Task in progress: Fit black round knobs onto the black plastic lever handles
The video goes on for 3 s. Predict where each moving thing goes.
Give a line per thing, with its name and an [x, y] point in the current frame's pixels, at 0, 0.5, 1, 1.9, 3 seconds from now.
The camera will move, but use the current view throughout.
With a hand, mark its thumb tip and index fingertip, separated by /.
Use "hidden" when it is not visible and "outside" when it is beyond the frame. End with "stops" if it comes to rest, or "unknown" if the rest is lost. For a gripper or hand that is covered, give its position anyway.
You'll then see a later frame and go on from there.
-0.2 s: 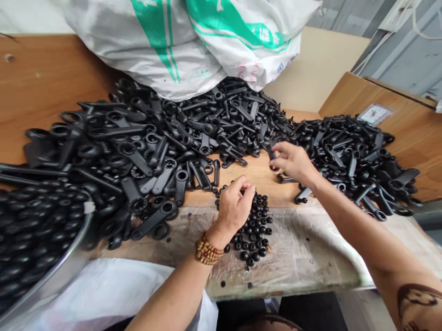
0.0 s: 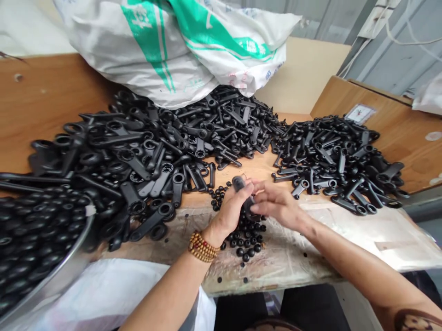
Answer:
black plastic lever handle: [244, 196] [242, 195] [253, 204] [266, 214] [308, 154]
left hand: [254, 185]/[257, 183] [257, 200]/[256, 192] [266, 204]/[266, 196] [263, 210]/[271, 208] [265, 204]/[261, 178]
right hand: [255, 205]/[251, 194] [268, 223]/[268, 225] [282, 210]/[277, 208] [281, 214]/[271, 211] [302, 158]/[298, 159]

